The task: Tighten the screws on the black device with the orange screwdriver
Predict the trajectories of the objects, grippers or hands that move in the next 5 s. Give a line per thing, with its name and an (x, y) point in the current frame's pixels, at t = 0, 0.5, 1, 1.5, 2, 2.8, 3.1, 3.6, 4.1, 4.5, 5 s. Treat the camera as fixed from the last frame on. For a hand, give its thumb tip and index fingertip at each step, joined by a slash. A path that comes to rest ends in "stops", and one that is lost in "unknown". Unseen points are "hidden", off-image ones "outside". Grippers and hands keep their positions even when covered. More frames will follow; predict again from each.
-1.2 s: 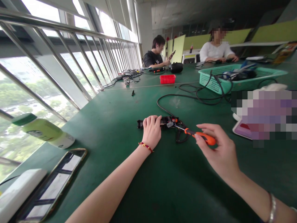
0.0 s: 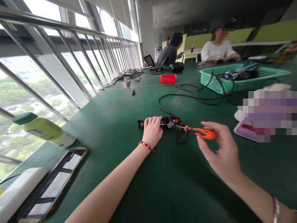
orange and black screwdriver: (197, 131) (197, 135) (196, 138) (197, 137) (197, 139) (195, 138) (194, 138) (195, 135) stops
right hand: (198, 137)/(201, 126) (196, 138)/(197, 130) (195, 139)/(196, 133) (197, 138)/(192, 136) (199, 138)/(192, 136) (195, 139)/(195, 132) (194, 140)/(195, 131) (197, 137)/(190, 132) (196, 141)/(200, 125) (195, 141)/(199, 126) (195, 141)/(197, 128)

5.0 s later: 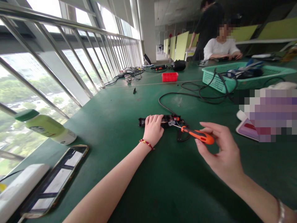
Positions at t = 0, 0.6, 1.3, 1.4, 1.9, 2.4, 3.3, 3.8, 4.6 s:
right hand: (197, 140)/(199, 127) (195, 140)/(193, 134) (199, 139)/(201, 128) (198, 139)/(197, 131) (198, 139)/(204, 123) (197, 139)/(201, 126) (195, 140)/(195, 132) (197, 139)/(204, 122) (197, 139)/(202, 125)

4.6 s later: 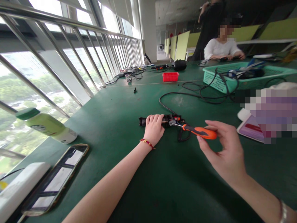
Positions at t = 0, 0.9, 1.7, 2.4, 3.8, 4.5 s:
orange and black screwdriver: (197, 131) (196, 133) (195, 132) (195, 132) (195, 137) (196, 132)
right hand: (198, 139)/(203, 125) (199, 138)/(203, 125) (197, 139)/(201, 127) (198, 139)/(200, 127) (194, 140)/(195, 132) (197, 139)/(195, 130)

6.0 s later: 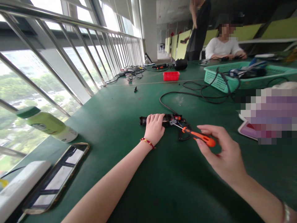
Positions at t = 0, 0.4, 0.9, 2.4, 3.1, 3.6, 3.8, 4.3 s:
right hand: (198, 139)/(197, 129) (197, 140)/(198, 130) (197, 140)/(197, 130) (196, 140)/(195, 132) (196, 140)/(196, 129) (197, 139)/(202, 124) (194, 140)/(194, 131) (195, 139)/(196, 131)

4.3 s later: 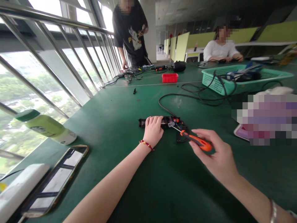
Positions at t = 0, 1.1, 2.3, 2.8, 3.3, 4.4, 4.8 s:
orange and black screwdriver: (193, 138) (195, 135) (195, 137) (195, 135) (195, 135) (201, 136) (202, 136)
right hand: (192, 142)/(193, 134) (195, 140)/(197, 127) (194, 140)/(194, 130) (193, 140)/(196, 128) (194, 140)/(196, 130) (201, 137)/(198, 137) (202, 136)/(199, 137)

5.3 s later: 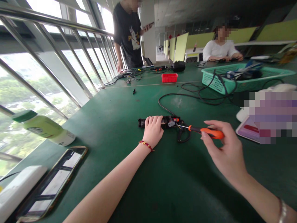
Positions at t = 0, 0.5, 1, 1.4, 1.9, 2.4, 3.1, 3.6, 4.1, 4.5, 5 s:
right hand: (202, 134)/(205, 125) (203, 134)/(200, 128) (200, 136)/(193, 134) (202, 136)/(205, 125) (200, 136)/(200, 128) (200, 136)/(199, 129) (200, 135)/(201, 126) (200, 136)/(201, 128) (201, 136)/(203, 125) (200, 136)/(203, 125) (198, 138)/(199, 130)

